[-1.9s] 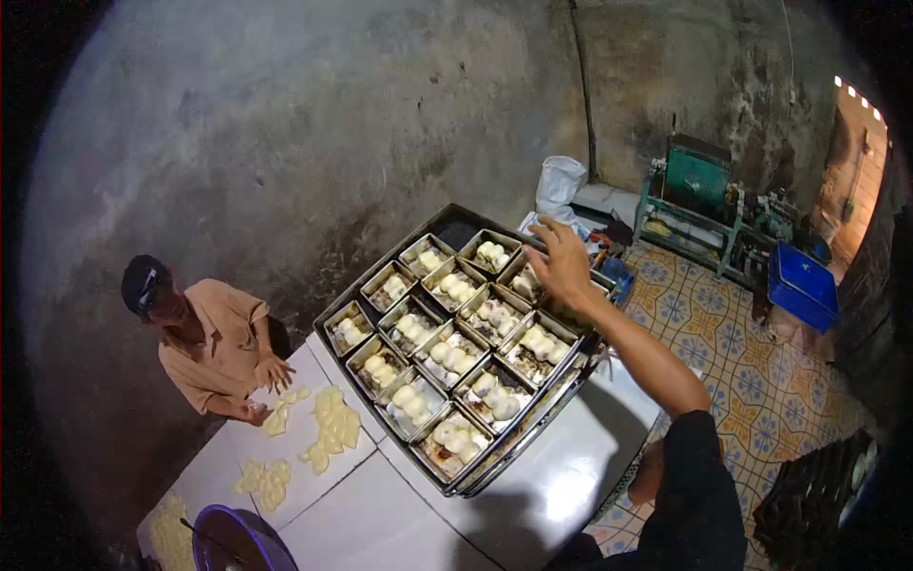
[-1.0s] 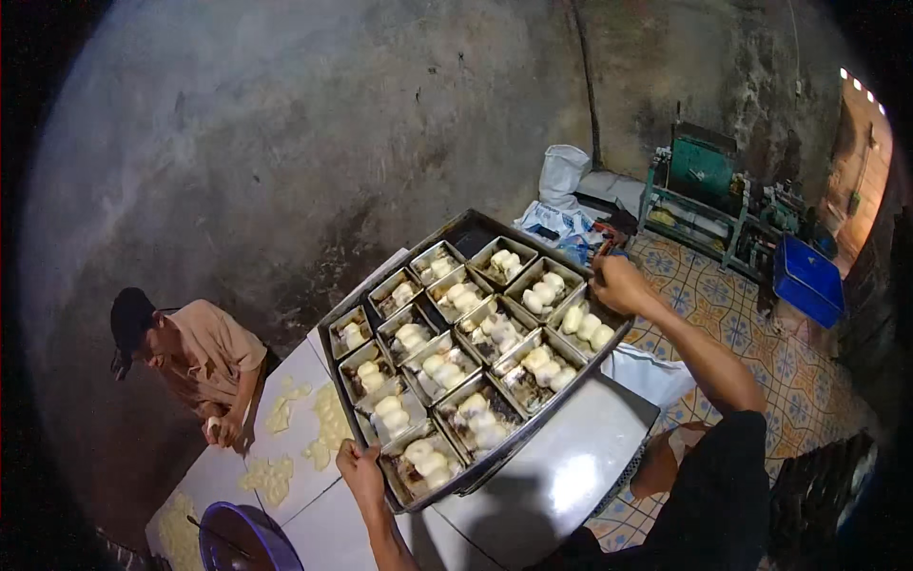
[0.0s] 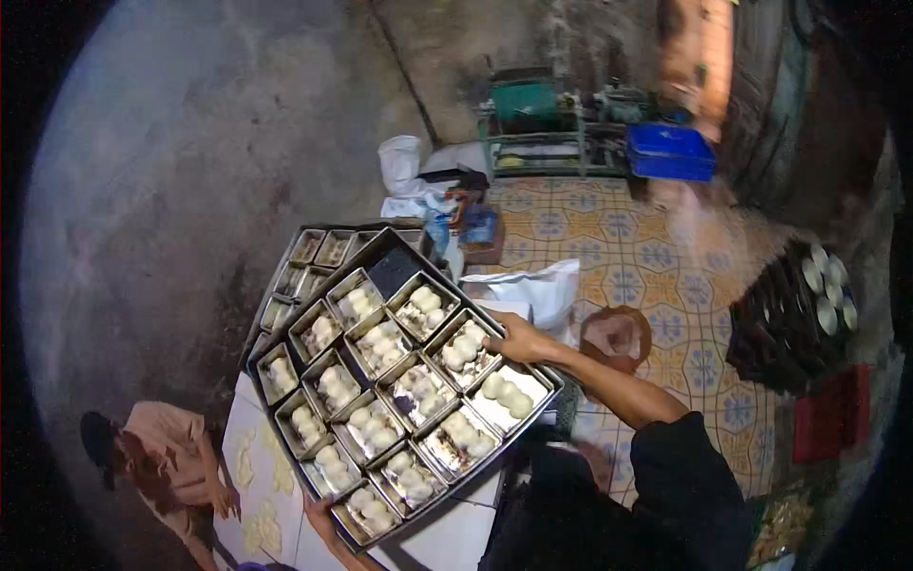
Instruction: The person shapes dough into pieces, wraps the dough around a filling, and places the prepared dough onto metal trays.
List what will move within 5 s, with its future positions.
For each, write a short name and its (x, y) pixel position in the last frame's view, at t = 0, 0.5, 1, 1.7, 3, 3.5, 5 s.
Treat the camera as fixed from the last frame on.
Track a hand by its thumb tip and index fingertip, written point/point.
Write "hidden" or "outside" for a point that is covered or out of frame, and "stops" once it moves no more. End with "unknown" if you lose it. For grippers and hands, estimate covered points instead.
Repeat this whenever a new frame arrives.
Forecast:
black baking tray of dough-filled loaf tins: (399, 385) (436, 359) (464, 374) (438, 364) stops
row of shaped dough rolls: (464, 347) (507, 408) (501, 422) (430, 412) hidden hidden hidden
left hand: (331, 491)/(324, 467) (318, 358)/(326, 341) (391, 321)/(396, 322) (368, 310)/(379, 313) outside outside unknown
right hand: (484, 337)/(474, 313) (501, 418)/(530, 403) (506, 439)/(524, 439) (427, 423)/(434, 429) outside outside unknown

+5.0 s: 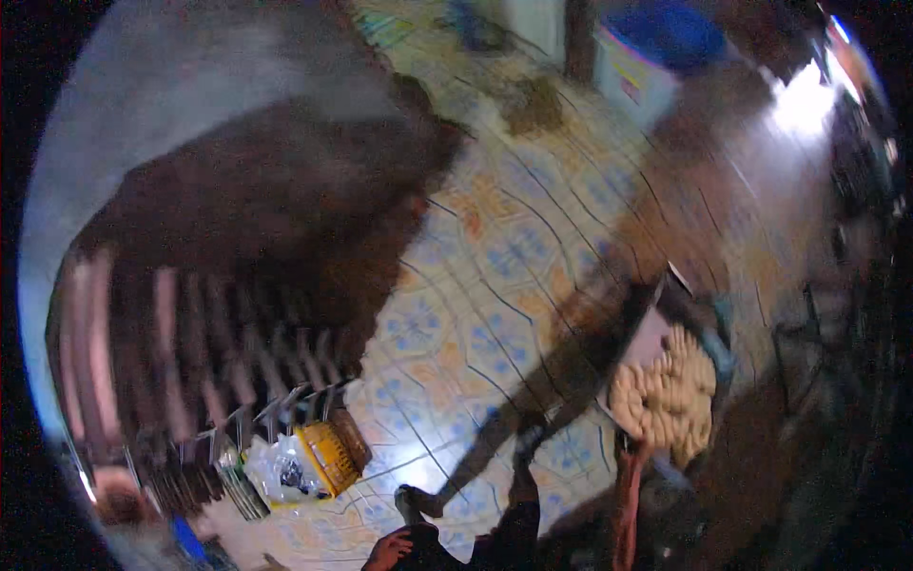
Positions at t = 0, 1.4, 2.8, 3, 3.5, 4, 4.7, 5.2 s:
grey metal tray of cut dough: (665, 380) (236, 543) outside outside outside stops
left hand: (403, 538)/(406, 527) (263, 559)/(270, 570) outside outside outside outside outside outside
right hand: (595, 409)/(594, 401) (260, 502)/(263, 503) (244, 570)/(252, 567) outside/(247, 569) outside outside outside outside

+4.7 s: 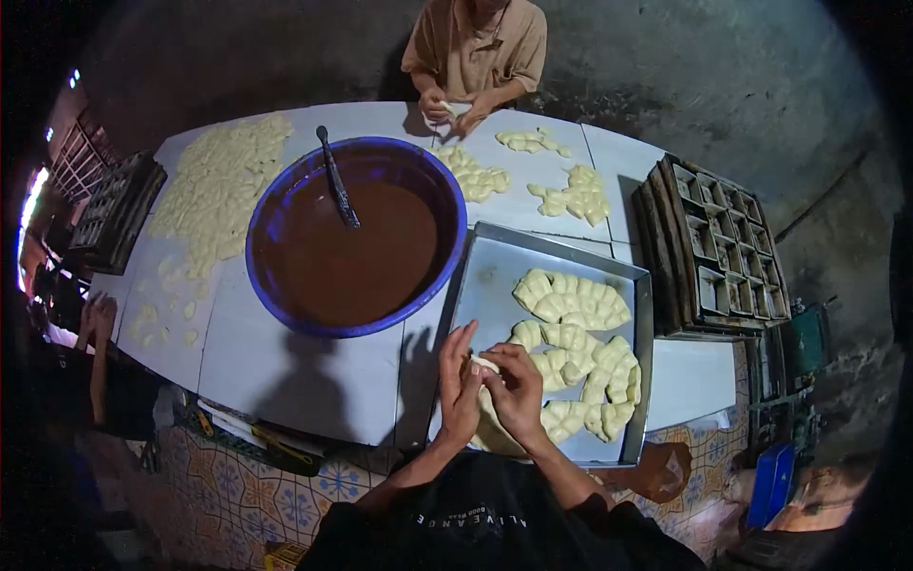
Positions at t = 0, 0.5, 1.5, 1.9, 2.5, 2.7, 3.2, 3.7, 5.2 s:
small pale dough piece: (484, 364) (484, 373) (482, 362) (512, 403) (490, 350) stops
small pale dough piece: hidden hidden hidden hidden hidden hidden (537, 392) (504, 396) (477, 384)
left hand: (478, 362)/(468, 331) (422, 365)/(471, 360) (485, 380)/(474, 353) (505, 401)/(505, 391) (451, 378)/(447, 368) (436, 379)/(438, 374) (509, 400)/(510, 376) (499, 397)/(496, 385) (480, 395)/(471, 369)
right hand: (484, 371)/(485, 352) (467, 393)/(466, 334) (490, 383)/(492, 360) (508, 403)/(509, 388) (487, 358)/(485, 334) (533, 357)/(533, 336) (544, 402)/(544, 388) (510, 390)/(505, 385) (488, 398)/(485, 375)

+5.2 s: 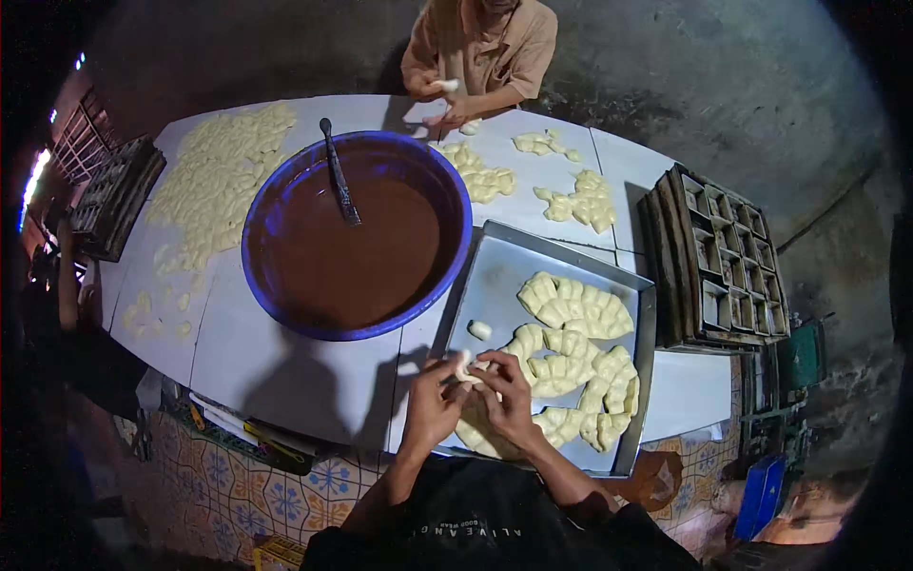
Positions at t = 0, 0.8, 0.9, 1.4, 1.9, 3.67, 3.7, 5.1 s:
small pale dough piece: (466, 367) (489, 357) (496, 313) (484, 316) stops
small pale dough piece: hidden hidden hidden hidden (521, 344) (490, 376) (491, 378) (488, 302)
left hand: (469, 379)/(461, 352) (477, 393)/(472, 359) (462, 383)/(457, 357) (426, 373)/(428, 364) (478, 383)/(475, 353) (477, 384)/(480, 360) (479, 383)/(482, 362) (439, 370)/(443, 362)
right hand: (478, 383)/(475, 358) (493, 365)/(481, 342) (496, 330)/(488, 305) (504, 349)/(488, 326) (514, 351)/(517, 331) (500, 372)/(500, 357) (498, 374)/(496, 359) (501, 363)/(488, 351)

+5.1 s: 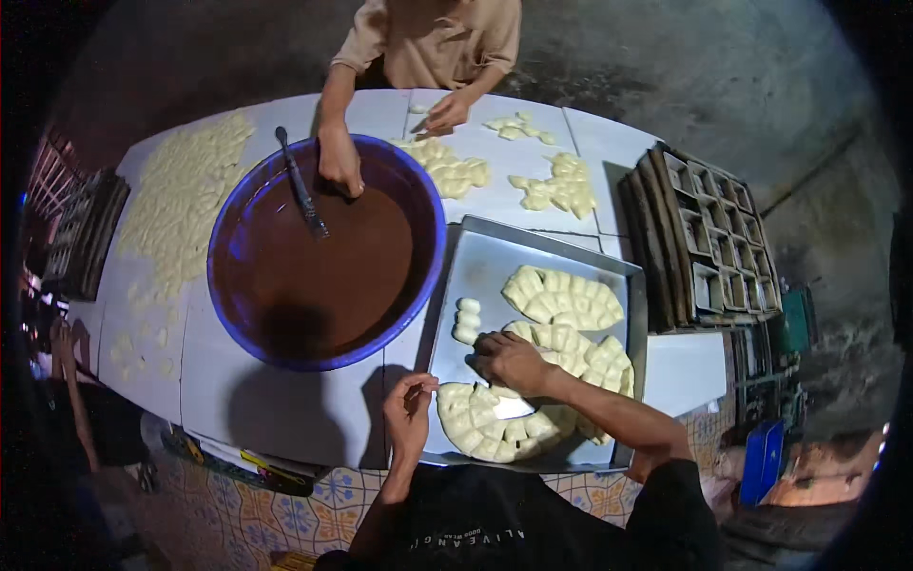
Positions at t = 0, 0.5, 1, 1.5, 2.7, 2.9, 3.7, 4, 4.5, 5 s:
small pale dough piece: (492, 367) (493, 387) (436, 405) (393, 394) (423, 398) (430, 390) (477, 410) (463, 341) (412, 322) (463, 377)
left hand: (427, 384)/(429, 376) (510, 414)/(503, 383) (402, 372)/(434, 387) (346, 365)/(364, 373) (396, 379)/(409, 363) (395, 375)/(426, 359) (463, 403)/(473, 392) (344, 349)/(444, 318) (390, 283)/(394, 296) (462, 387)/(455, 360)
right hand: (490, 367)/(475, 356) (500, 392)/(510, 375) (604, 358)/(622, 329) (563, 386)/(566, 376) (604, 375)/(601, 365) (553, 401)/(564, 375) (468, 418)/(445, 382) (497, 399)/(455, 344) (483, 366)/(462, 338) (473, 395)/(470, 372)

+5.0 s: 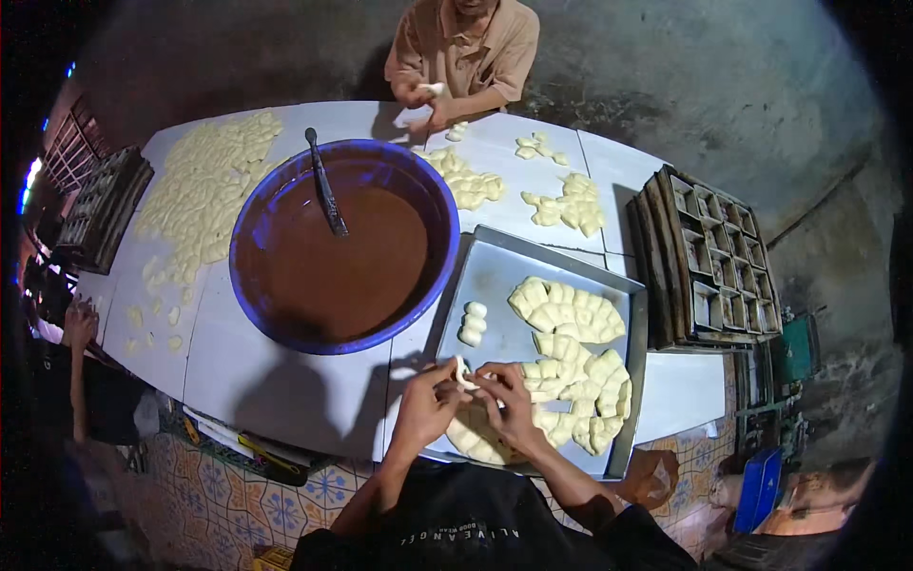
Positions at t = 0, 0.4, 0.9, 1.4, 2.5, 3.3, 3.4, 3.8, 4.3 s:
small pale dough piece: (465, 374) (476, 397) (492, 370) (490, 347) stops
small pale dough piece: hidden hidden hidden (503, 385) (497, 409) (400, 305) (440, 351) (464, 373) (478, 392)
left hand: (463, 383)/(459, 358) (482, 387)/(477, 392) (463, 396)/(450, 359) (437, 378)/(439, 370) (487, 404)/(490, 398) (389, 283)/(397, 307) (411, 312)/(436, 325) (467, 383)/(464, 353) (487, 390)/(481, 388)
right hand: (474, 392)/(473, 370) (486, 394)/(484, 385) (492, 379)/(485, 354) (513, 385)/(503, 371) (490, 402)/(480, 376) (482, 377)/(476, 342) (483, 363)/(469, 348) (476, 390)/(470, 372) (487, 387)/(482, 377)

